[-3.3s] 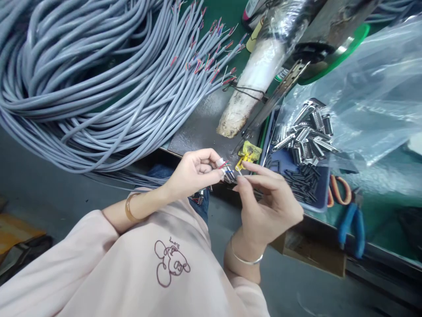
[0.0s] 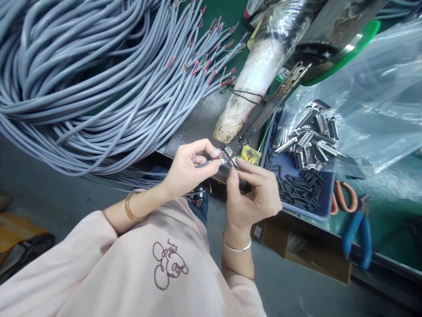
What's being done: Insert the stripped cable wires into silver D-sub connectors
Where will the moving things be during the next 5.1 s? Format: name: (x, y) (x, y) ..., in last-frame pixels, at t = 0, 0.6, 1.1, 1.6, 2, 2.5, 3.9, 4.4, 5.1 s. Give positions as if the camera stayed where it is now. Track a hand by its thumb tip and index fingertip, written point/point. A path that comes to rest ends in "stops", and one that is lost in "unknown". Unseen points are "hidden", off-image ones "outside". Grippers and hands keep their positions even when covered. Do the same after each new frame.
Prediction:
silver D-sub connector: (230, 158) (228, 159) (224, 167) (226, 176) (223, 178) (224, 176) (226, 162) (226, 154) (226, 153)
gray cable with stripped wires: (208, 161) (207, 162) (205, 171) (203, 177) (203, 180) (202, 176) (206, 170) (206, 164) (205, 165)
thin silver solder wire: hidden (262, 145) (260, 153) (256, 156) (253, 157) (249, 171) hidden hidden hidden
left hand: (224, 164)/(213, 162) (223, 167)/(212, 164) (219, 179)/(212, 175) (214, 185)/(210, 177) (214, 191)/(209, 184) (210, 184)/(205, 179) (226, 172)/(212, 169) (226, 164)/(212, 165) (224, 164)/(212, 166)
right hand: (230, 168)/(232, 174) (225, 171)/(229, 181) (228, 175)/(231, 183) unknown

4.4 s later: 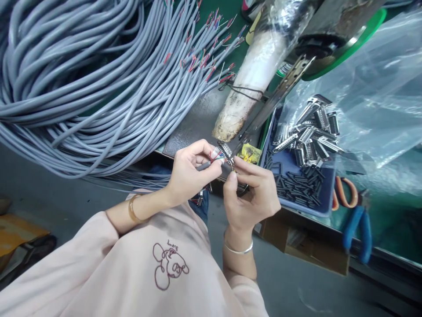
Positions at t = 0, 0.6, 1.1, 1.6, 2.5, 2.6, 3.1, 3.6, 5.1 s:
silver D-sub connector: (226, 153) (226, 152) (228, 153) (227, 170) (205, 179) (205, 178) (219, 161) (228, 154) (229, 162)
gray cable with stripped wires: (206, 164) (205, 164) (206, 164) (205, 177) (185, 178) (186, 177) (200, 165) (206, 162) (207, 166)
left hand: (226, 163)/(211, 164) (224, 163)/(212, 166) (225, 163)/(215, 166) (220, 181)/(215, 180) (185, 182)/(184, 178) (188, 180)/(186, 177) (221, 171)/(203, 165) (225, 161)/(212, 160) (225, 169)/(212, 165)
right hand: (229, 171)/(230, 180) (227, 168)/(229, 177) (226, 167)/(230, 174) (231, 181)/(234, 178) unknown

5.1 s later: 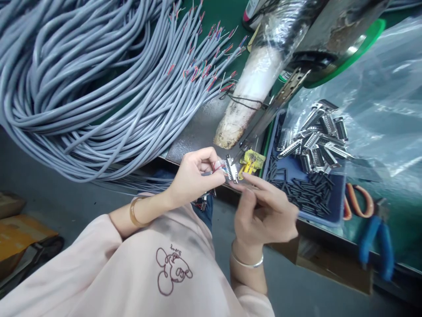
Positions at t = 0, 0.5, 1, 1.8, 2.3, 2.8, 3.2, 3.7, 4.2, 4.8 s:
silver D-sub connector: (231, 169) (236, 193) (230, 188) (222, 180) (222, 170) (229, 161) (228, 162) (230, 162) (229, 160) (231, 171)
gray cable with stripped wires: (209, 173) (209, 186) (207, 196) (204, 185) (204, 176) (206, 169) (206, 170) (207, 169) (206, 168) (207, 176)
left hand: (227, 175)/(214, 172) (225, 204)/(219, 188) (213, 197)/(218, 208) (220, 196)/(212, 191) (220, 183)/(210, 179) (221, 171)/(215, 171) (222, 172)/(214, 172) (223, 171)/(216, 172) (223, 170)/(215, 170) (218, 182)/(221, 183)
right hand: (242, 187)/(241, 193) (227, 195)/(231, 205) (235, 193)/(241, 202) (243, 199)/(241, 199) (226, 186)/(229, 188) (230, 177)/(232, 181) (228, 177)/(230, 185) (226, 174)/(229, 181) (227, 173)/(229, 181) (250, 187)/(245, 190)

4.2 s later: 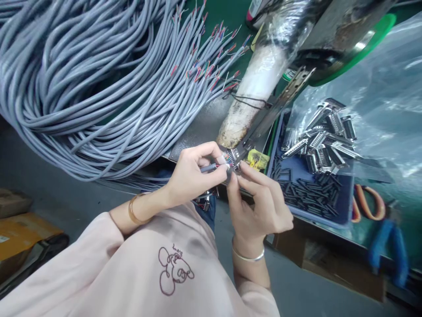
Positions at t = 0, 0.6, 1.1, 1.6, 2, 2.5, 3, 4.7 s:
silver D-sub connector: (233, 159) (234, 170) (225, 172) (254, 223) (230, 183) (234, 175) (236, 180) (234, 159)
gray cable with stripped wires: (210, 167) (211, 175) (206, 177) (238, 217) (210, 185) (211, 185) (210, 192) (214, 160)
small black heat-shrink sleeve: hidden hidden hidden hidden hidden (239, 188) (233, 193) hidden
left hand: (227, 170)/(218, 170) (221, 182)/(225, 182) (214, 186)/(222, 180) (227, 217)/(239, 231) (227, 194)/(220, 191) (227, 190)/(223, 189) (220, 201)/(226, 190) (226, 169)/(217, 165)
right hand: (230, 172)/(232, 180) (254, 187)/(249, 190) (220, 191)/(217, 193) unknown

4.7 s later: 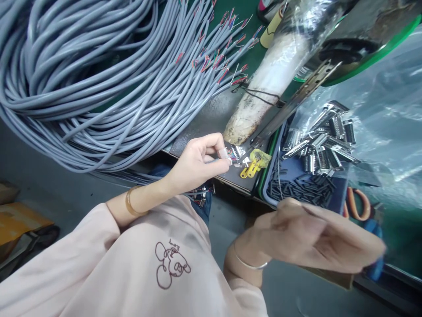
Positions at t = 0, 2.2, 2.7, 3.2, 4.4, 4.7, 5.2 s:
silver D-sub connector: (239, 156) (206, 192) hidden hidden hidden hidden hidden
gray cable with stripped wires: (218, 157) (193, 190) hidden hidden hidden hidden hidden
gray cable with stripped wires: hidden hidden hidden (164, 119) (214, 185) (210, 183) (218, 182)
silver D-sub connector: hidden hidden hidden (351, 171) (312, 187) (317, 190) (244, 175)
thin silver solder wire: hidden hidden hidden hidden (289, 163) (287, 161) (261, 153)
left hand: (229, 167)/(220, 161) (190, 203)/(197, 211) (182, 127)/(193, 125) (166, 143)/(171, 129) (222, 196)/(220, 193) (223, 188)/(216, 185) (231, 190)/(225, 185)

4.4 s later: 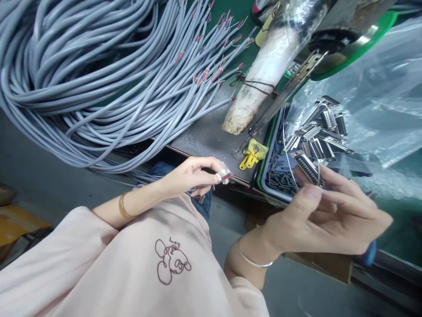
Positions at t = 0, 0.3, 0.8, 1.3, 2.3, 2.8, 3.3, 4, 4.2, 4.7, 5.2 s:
silver D-sub connector: (307, 168) (312, 170) (244, 163) (244, 164) (254, 167) (241, 164) (239, 164) (237, 165) (235, 166) (234, 167) (235, 164)
thin silver solder wire: (286, 148) (284, 146) (259, 141) (261, 142) (259, 144) (261, 142) stops
left hand: (223, 183)/(221, 181) (225, 175)/(217, 174) (231, 178)/(226, 174) (229, 175)/(227, 179) (231, 183)/(222, 172) (230, 183)/(224, 174) (229, 181)/(224, 173) (226, 182)/(226, 182) (225, 181)/(227, 182) (224, 183)/(226, 187) (232, 187)/(222, 175)
right hand: (312, 183)/(318, 183) (309, 184)/(317, 186) (240, 175)/(241, 172) (241, 177)/(241, 174) (246, 178)/(251, 173) (234, 175)/(237, 173) (234, 175)/(235, 177) (232, 177)/(235, 177) (230, 177)/(233, 178) (229, 180)/(231, 183) (227, 181)/(230, 183)

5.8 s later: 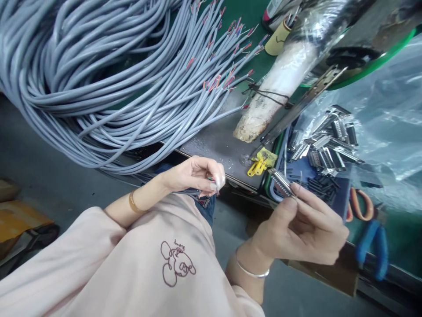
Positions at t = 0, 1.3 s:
gray cable with stripped wires: (210, 179) (227, 161)
silver D-sub connector: (282, 183) (250, 162)
left hand: (226, 189)/(213, 184) (243, 165)/(231, 162)
right hand: (286, 195)/(295, 198) (246, 183)/(250, 189)

